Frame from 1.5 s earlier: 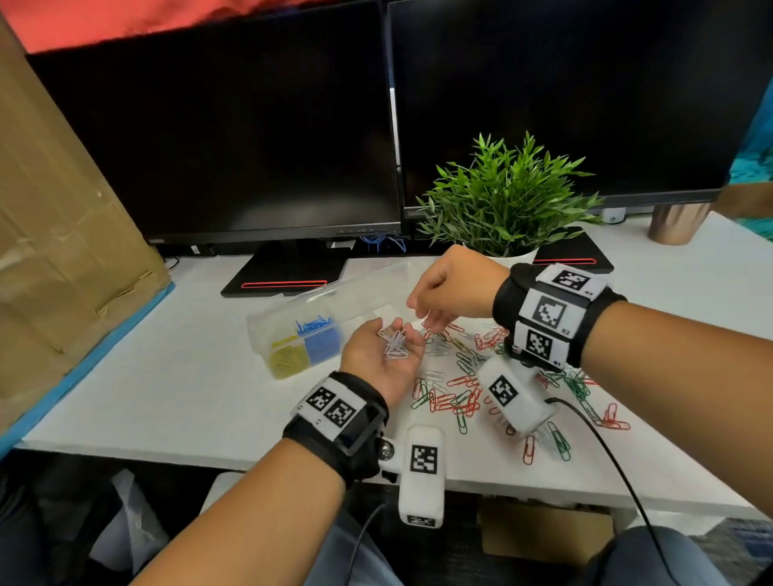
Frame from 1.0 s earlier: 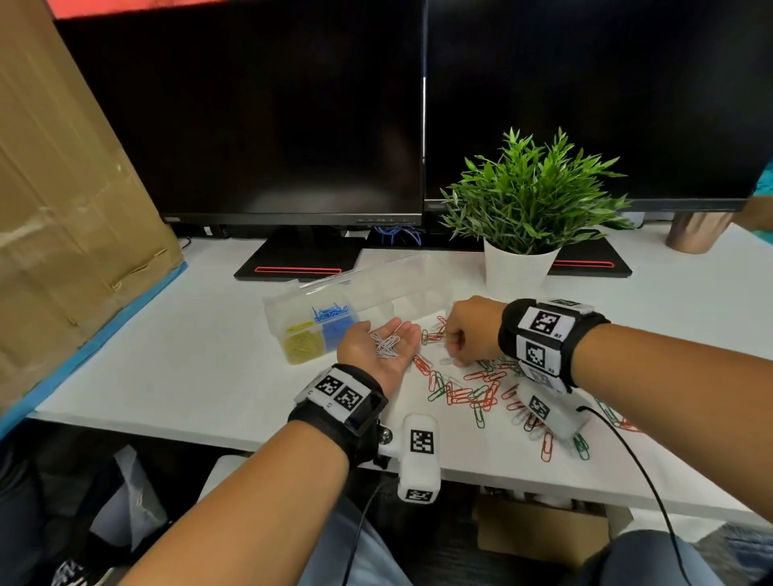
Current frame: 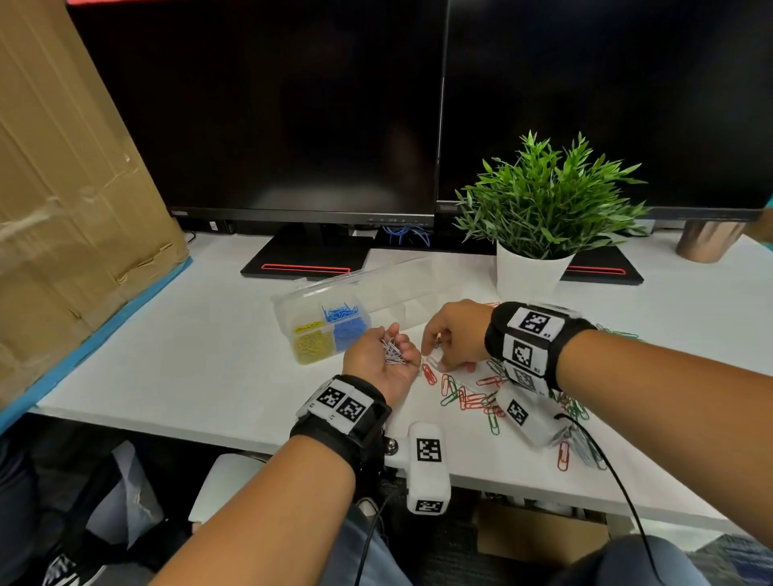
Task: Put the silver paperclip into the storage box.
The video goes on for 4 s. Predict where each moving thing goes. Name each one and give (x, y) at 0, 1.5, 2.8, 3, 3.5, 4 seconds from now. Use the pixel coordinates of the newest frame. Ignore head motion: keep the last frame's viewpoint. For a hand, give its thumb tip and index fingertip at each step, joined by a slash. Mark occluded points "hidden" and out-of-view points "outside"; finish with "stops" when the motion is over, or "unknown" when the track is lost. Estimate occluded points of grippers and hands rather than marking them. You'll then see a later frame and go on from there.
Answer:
left hand: (389, 331)/(403, 328) (380, 324)/(407, 322) (393, 325)/(421, 327) stops
right hand: (437, 368)/(427, 357) (420, 311)/(420, 320) (466, 363)/(468, 363) (449, 352)/(468, 344) (463, 347)/(469, 343) (421, 309)/(422, 317)

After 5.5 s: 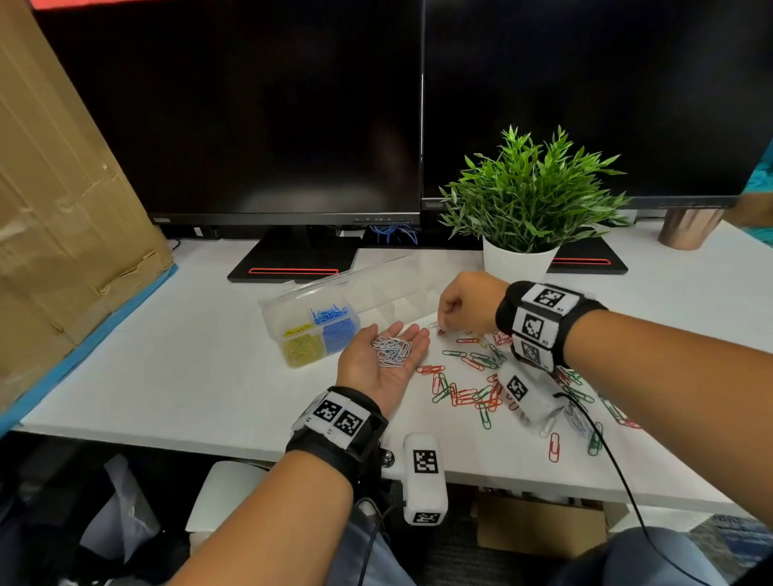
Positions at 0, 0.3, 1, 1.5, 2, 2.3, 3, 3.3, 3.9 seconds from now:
bunch of silver paperclips: (391, 350) (394, 350) (395, 350) (393, 348) (399, 349) (395, 351) (412, 346) hidden hidden
left hand: (380, 323)/(409, 324) (388, 326)/(414, 326) (386, 325)/(411, 323) (390, 327)/(407, 324) (394, 324)/(412, 326) (405, 336)/(410, 329) (409, 318)/(422, 319) (346, 240)/(355, 250) (360, 246)/(372, 252)
right hand: (446, 315)/(446, 325) (424, 303)/(422, 314) (454, 323)/(452, 323) (437, 326)/(436, 324) (425, 314)/(423, 316) (444, 316)/(440, 320) (450, 292)/(446, 303) (541, 316)/(546, 327) (589, 353)/(586, 349)

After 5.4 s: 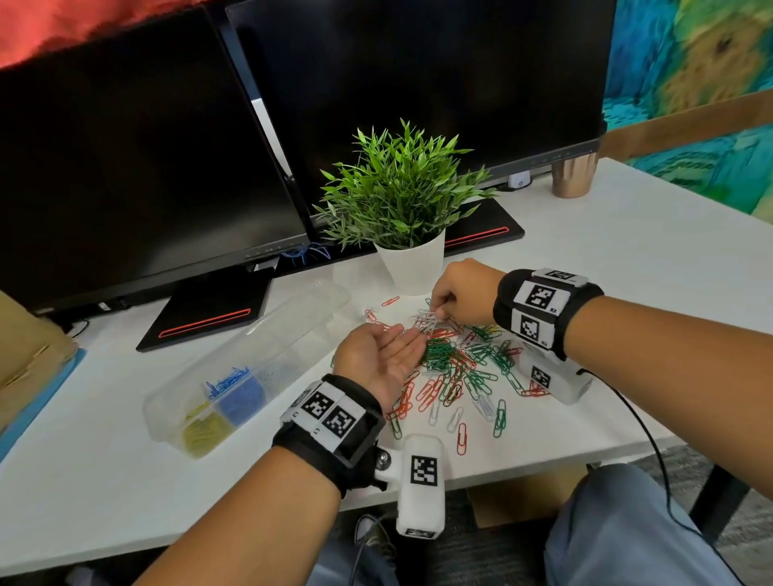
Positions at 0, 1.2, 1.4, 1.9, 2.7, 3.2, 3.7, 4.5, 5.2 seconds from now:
bunch of silver paperclips: hidden (352, 364) (363, 364) (388, 368) (367, 375) (399, 367) (365, 387) (387, 393) (347, 402)
left hand: (392, 326)/(413, 329) (356, 343)/(365, 333) (358, 340)/(372, 329) (382, 342)/(402, 328) (372, 354)/(375, 350) (394, 342)/(404, 337) (374, 367)/(368, 373) (385, 366)/(393, 357) (344, 380)/(347, 371)
right hand: (435, 311)/(433, 310) (449, 312)/(438, 316) (447, 312)/(439, 315) (418, 314)/(411, 314) (461, 324)/(459, 329) (431, 327)/(433, 333) (477, 404)/(481, 392) (412, 356)/(396, 358) (427, 399)/(426, 399)

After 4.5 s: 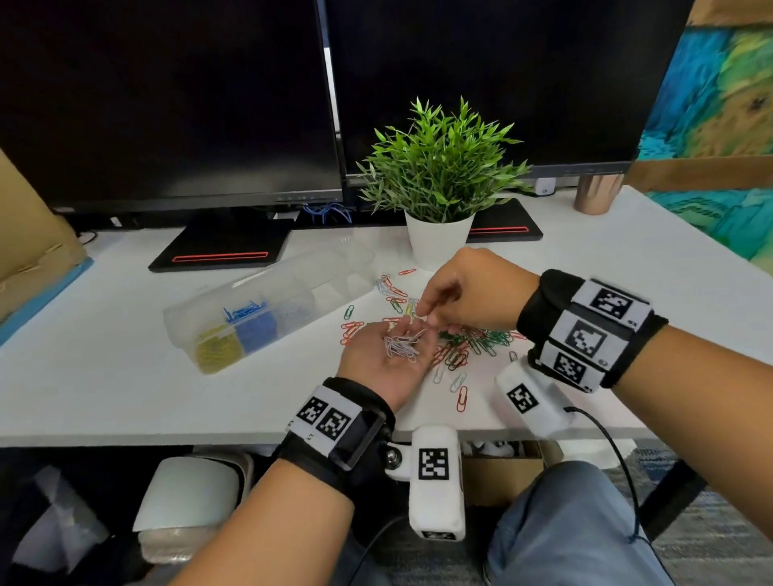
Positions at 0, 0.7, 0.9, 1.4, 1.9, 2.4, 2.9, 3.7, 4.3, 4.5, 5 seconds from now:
bunch of silver paperclips: (402, 346) (363, 347) (366, 346) (373, 343) (383, 344) (359, 342) (326, 326) (346, 328) (339, 335) (342, 334) (353, 329)
left hand: (405, 321)/(415, 313) (363, 327)/(370, 318) (366, 327)/(374, 317) (371, 321)/(381, 313) (377, 318)/(394, 310) (368, 324)/(363, 323) (318, 303)/(326, 297) (336, 306)/(360, 302) (343, 314)/(341, 309) (339, 313)/(343, 306) (353, 307)/(365, 300)
right hand: (433, 315)/(419, 314) (436, 359)/(433, 361) (438, 351)/(445, 354) (440, 334)/(446, 333) (415, 282)/(426, 291) (419, 280)/(417, 288) (382, 273)/(386, 284) (369, 278)/(365, 282) (401, 302)/(400, 297) (409, 296)/(402, 299) (380, 285)/(377, 292)

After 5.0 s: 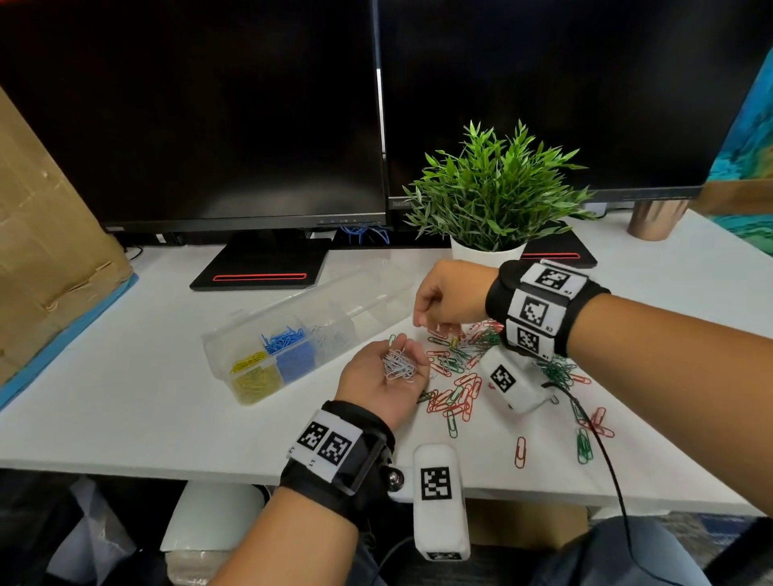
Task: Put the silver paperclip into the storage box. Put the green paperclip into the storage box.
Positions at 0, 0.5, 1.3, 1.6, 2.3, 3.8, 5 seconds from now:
bunch of silver paperclips: (399, 365) (393, 367) (380, 369) (385, 376) (377, 373) hidden hidden
left hand: (399, 341)/(412, 335) (389, 342)/(408, 336) (371, 343)/(391, 339) (374, 350)/(402, 346) (368, 348)/(390, 343) (304, 250)/(313, 254) (522, 339)/(513, 312)
right hand: (428, 318)/(424, 325) (451, 339)/(441, 345) (456, 366)/(449, 355) (437, 332)/(431, 338) (434, 372)/(431, 378) (606, 434)/(596, 373) (595, 351)/(609, 353)

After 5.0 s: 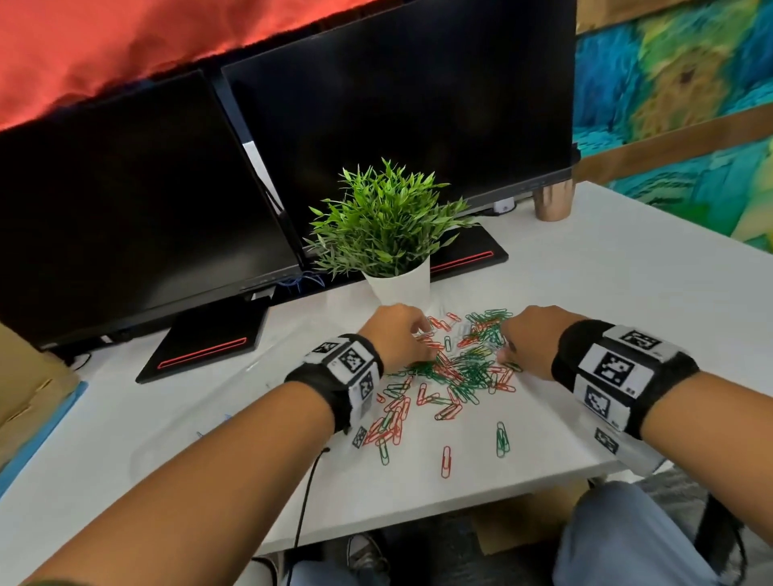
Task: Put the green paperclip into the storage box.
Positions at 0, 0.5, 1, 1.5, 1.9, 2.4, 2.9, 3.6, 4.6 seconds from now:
bunch of green paperclips: hidden (423, 358) (381, 343) (399, 365) (405, 370) (413, 369) (406, 376) (401, 382) (388, 385)
left hand: (436, 351)/(427, 327) (416, 350)/(417, 344) (381, 336)/(383, 333) (399, 357)/(405, 353) (397, 363)/(409, 349) (407, 365)/(409, 369) (407, 358)/(407, 357) (411, 364)/(413, 366) (400, 360)/(412, 358)
right hand: (499, 345)/(516, 343) (502, 341)/(503, 344) (490, 452)/(491, 418) (470, 373)/(456, 386) (427, 384)/(435, 387) (427, 370)/(430, 377) (430, 358)/(431, 369) (431, 368)/(432, 373) (438, 346)/(435, 358)

